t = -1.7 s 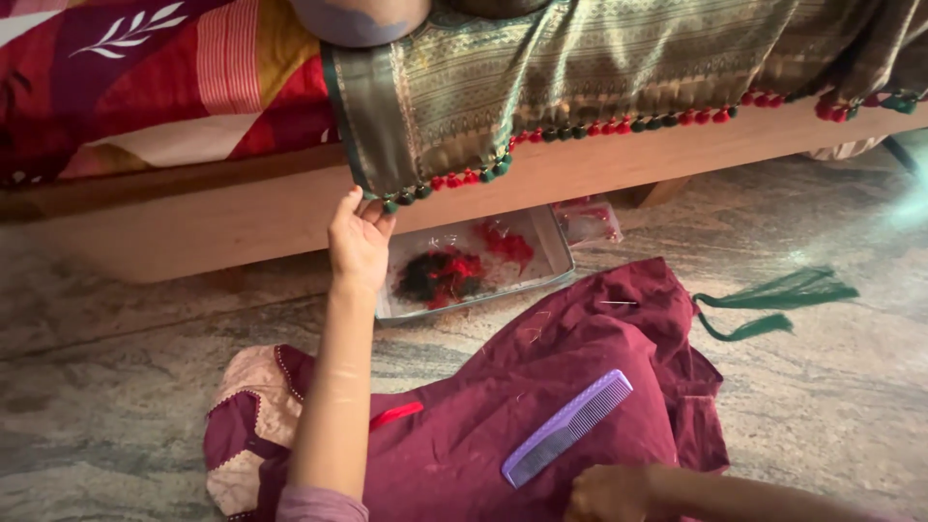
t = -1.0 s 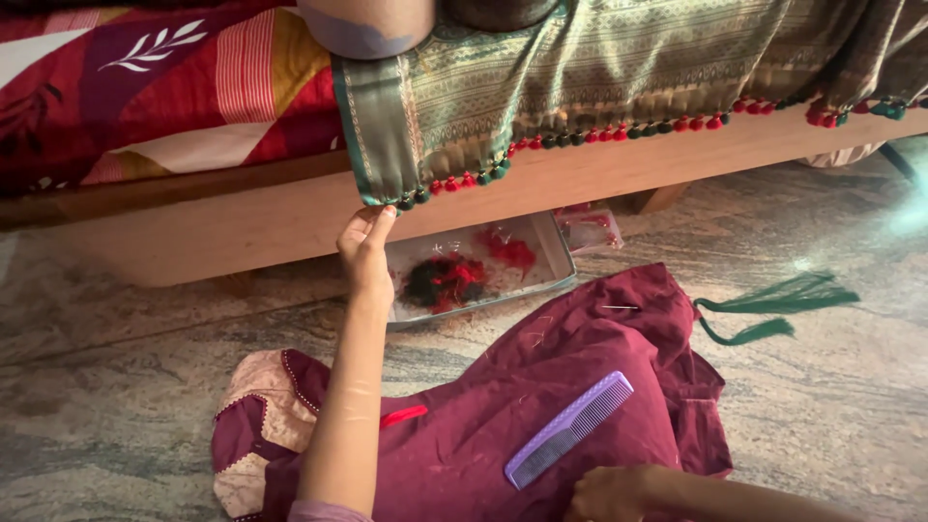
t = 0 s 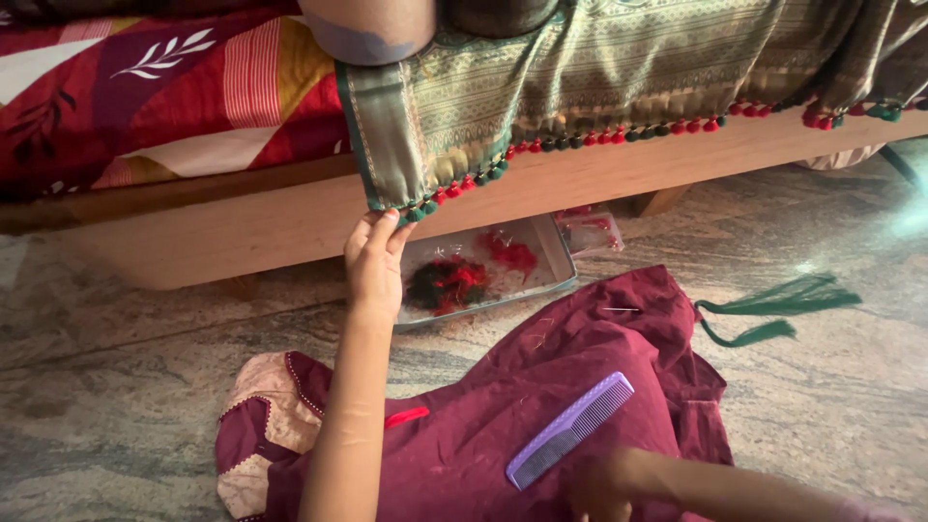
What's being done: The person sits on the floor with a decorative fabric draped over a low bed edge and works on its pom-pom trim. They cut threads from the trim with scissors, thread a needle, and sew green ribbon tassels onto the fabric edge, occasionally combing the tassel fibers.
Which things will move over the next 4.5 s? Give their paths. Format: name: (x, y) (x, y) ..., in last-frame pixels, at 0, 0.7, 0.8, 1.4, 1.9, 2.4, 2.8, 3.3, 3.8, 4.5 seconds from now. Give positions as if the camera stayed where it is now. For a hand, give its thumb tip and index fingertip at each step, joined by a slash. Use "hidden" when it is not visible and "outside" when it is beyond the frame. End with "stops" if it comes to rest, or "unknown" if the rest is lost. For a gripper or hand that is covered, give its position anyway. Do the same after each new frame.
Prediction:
green and gold saree with pom-pom trim: (594, 78) (604, 76) (595, 74) (604, 75) (585, 86) (539, 98) (583, 98) stops
green silk thread bundle: (771, 303) (771, 303) (771, 303) (771, 303) (771, 303) (771, 303) (775, 278) (770, 284) (886, 314) (661, 377)
left hand: (387, 212)/(394, 205) (392, 216)/(395, 205) (399, 217)/(405, 212) (386, 210)/(402, 197) (399, 212)/(409, 209) (398, 214)/(394, 210) (438, 291)/(434, 284) (479, 362)/(479, 353) (717, 376)/(688, 296) (503, 364)/(507, 379)
right hand: outside (463, 215)/(449, 206) (460, 210)/(449, 206) (463, 250)/(463, 247) (577, 318)/(573, 315) (705, 334)/(707, 332) (696, 326)/(706, 324) (697, 317)/(701, 317) (755, 310)/(756, 312) (741, 362)/(725, 360)

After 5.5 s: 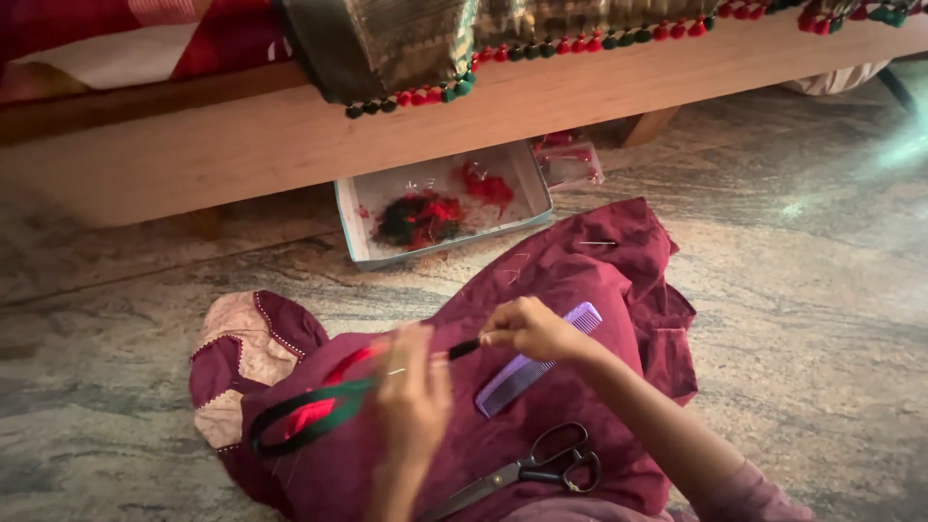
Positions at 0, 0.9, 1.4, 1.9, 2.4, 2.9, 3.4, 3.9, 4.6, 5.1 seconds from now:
green silk thread bundle: (312, 399) (353, 371) (352, 352) (345, 355) (310, 393) (299, 407) (306, 400) (313, 395) (313, 400) (320, 416)
sewing needle: (596, 244) (596, 244) (569, 256) (533, 274) (481, 298) (486, 307) (488, 312) (483, 316) (466, 312) (471, 323)
left hand: (436, 355)/(424, 327) (499, 344)/(497, 335) (467, 304)/(467, 300) (457, 302)/(460, 301) (450, 309)/(455, 310) (449, 315)/(454, 316) (447, 314)/(453, 314) (440, 310)/(446, 310) (448, 313)/(456, 315) (420, 303)/(445, 317)
right hand: (489, 339)/(484, 333) (509, 339)/(501, 335) (565, 235)/(567, 230) (591, 220)/(596, 221) (483, 300)/(477, 298) (480, 310)/(479, 305) (479, 311)/(476, 307) (471, 317)/(470, 313) (469, 317)/(462, 297) (473, 331)/(460, 306)

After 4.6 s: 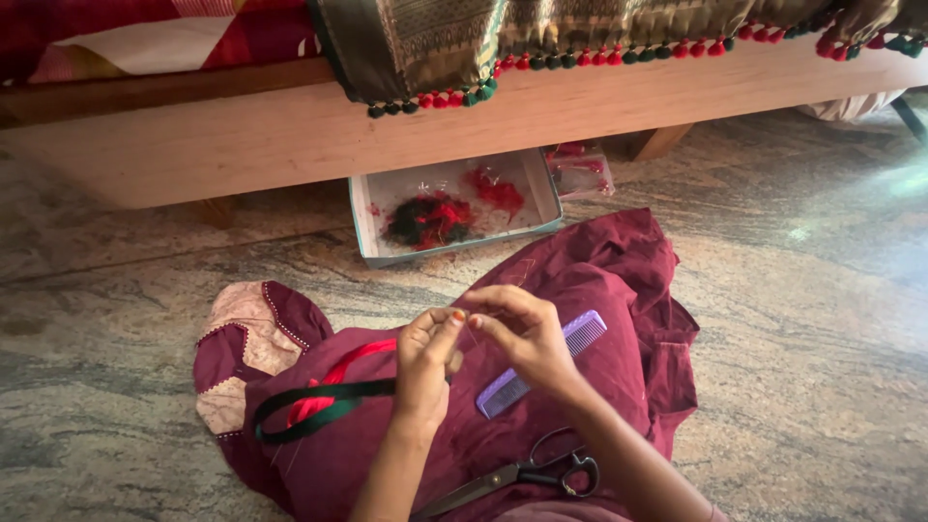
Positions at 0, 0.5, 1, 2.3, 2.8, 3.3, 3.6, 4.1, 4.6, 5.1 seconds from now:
sewing needle: (471, 315) (475, 325) (478, 335) (475, 333) (478, 350) (468, 335) (466, 316) (458, 326) (454, 311) (448, 316)
left hand: (452, 315)/(459, 318) (424, 304)/(448, 319) (469, 336)/(464, 321) (464, 323)/(460, 322) (482, 366)/(467, 344) (463, 329)/(451, 328) (427, 305)/(395, 292) (446, 319)/(449, 322) (433, 316)/(436, 324) (441, 307)/(446, 317)
right hand: (473, 320)/(467, 300) (477, 334)/(465, 309) (471, 328)/(470, 336) (483, 331)/(479, 328) (481, 340)/(477, 342) (486, 343)/(471, 332) (478, 330)/(472, 332) (473, 338)/(470, 326) (469, 322)/(467, 310) (459, 328)/(457, 317)

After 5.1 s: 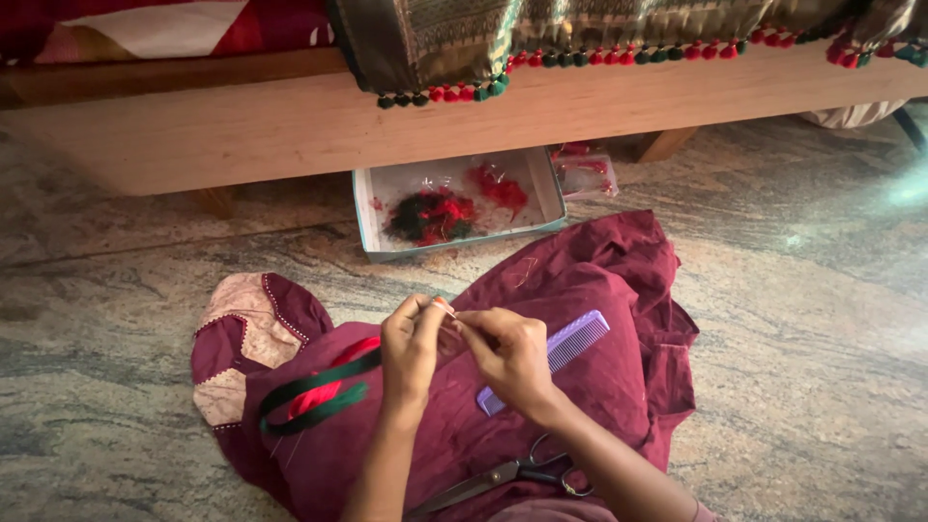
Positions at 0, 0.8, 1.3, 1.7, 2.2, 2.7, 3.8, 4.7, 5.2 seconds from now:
green silk thread bundle: (326, 378) (482, 287) (520, 213) (548, 191) (565, 191) (512, 253) (543, 259) (601, 304) (578, 332)
sewing needle: (451, 313) (521, 236) (584, 141) (588, 106) (583, 141) (537, 188) (570, 195) (537, 321) (527, 359)
purple comb: (554, 354) (554, 354) (554, 354) (554, 354) (554, 354) (554, 354) (554, 354) (604, 355) (619, 282)
left hand: (443, 303)/(448, 314) (457, 342)/(468, 353) (462, 295)/(476, 303) (500, 257)/(512, 266) (479, 231)/(476, 220) (528, 195)/(513, 182) (562, 200)/(569, 189) (564, 345)/(571, 351) (525, 374)/(535, 381)
right hand: (461, 326)/(459, 315) (530, 244)/(534, 241) (611, 151)/(605, 149) (613, 124)/(611, 116) (601, 155)/(601, 160) (556, 204)/(559, 189) (587, 200)/(598, 166) (613, 397)/(611, 398) (628, 325)/(634, 319)

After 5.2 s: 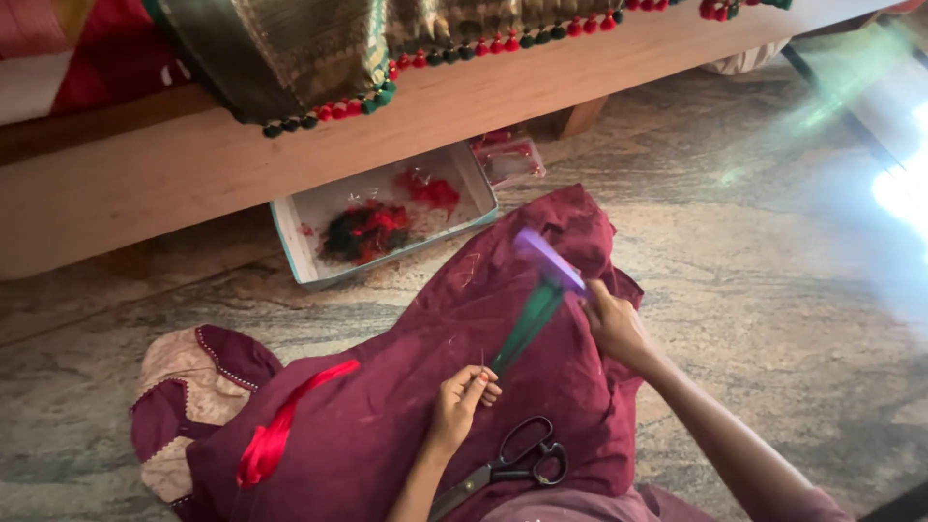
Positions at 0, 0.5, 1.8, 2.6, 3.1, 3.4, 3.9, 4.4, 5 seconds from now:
green silk thread bundle: (529, 323) (518, 334) (503, 331) (508, 328) (508, 329) (503, 333) (515, 327) (493, 261) (481, 281)
sewing needle: (483, 360) (480, 376) hidden hidden hidden hidden (461, 320) (482, 166) (473, 130)
purple comb: (557, 267) (521, 292) (508, 291) (550, 233) (574, 252) (561, 286) (541, 484) stops
left hand: (482, 376)/(494, 380) (476, 391)/(488, 390) (460, 382)/(460, 372) (459, 388)/(460, 377) (461, 387)/(461, 377) (461, 387)/(460, 376) (468, 351)/(469, 337) (472, 215)/(498, 194) (466, 200)/(476, 186)
right hand: (578, 307)/(583, 300) (569, 326)/(561, 301) (562, 312)/(544, 295) (578, 275)/(577, 275) (612, 298)/(608, 302) (612, 322)/(601, 315) (542, 365)/(538, 357) (497, 172)/(495, 173) (465, 157)/(461, 167)

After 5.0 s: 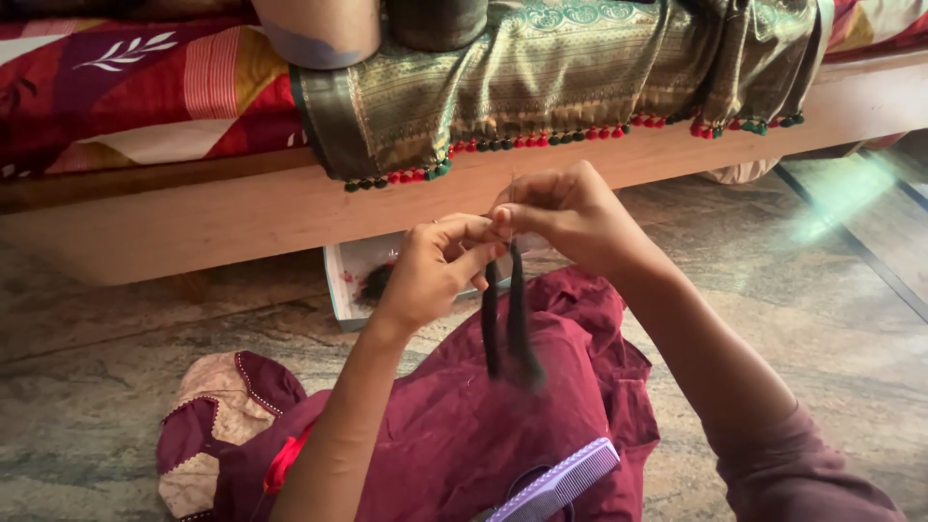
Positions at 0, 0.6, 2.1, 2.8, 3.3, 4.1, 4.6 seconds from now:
green and gold saree with pom-pom trim: (551, 80) (551, 80) (551, 80) (551, 80) (521, 81) (507, 83) (515, 79)
green silk thread bundle: (508, 312) (494, 250) (499, 294) (499, 258) (414, 321) (390, 305) (386, 303)
sewing needle: (510, 196) (509, 115) (487, 158) (412, 225) (379, 255) (358, 239) (357, 237)
left hand: (497, 248)/(505, 237) (502, 353)/(504, 354) (484, 228)/(486, 209) (357, 222)/(357, 216) (349, 217)/(350, 226) (340, 227)/(343, 229) (342, 228)/(345, 233)
right hand: (503, 214)/(499, 222) (497, 113)/(495, 119) (473, 179)/(472, 179) (500, 189)/(479, 171) (390, 273)/(384, 269) (369, 251)/(365, 246) (369, 251)/(365, 246)

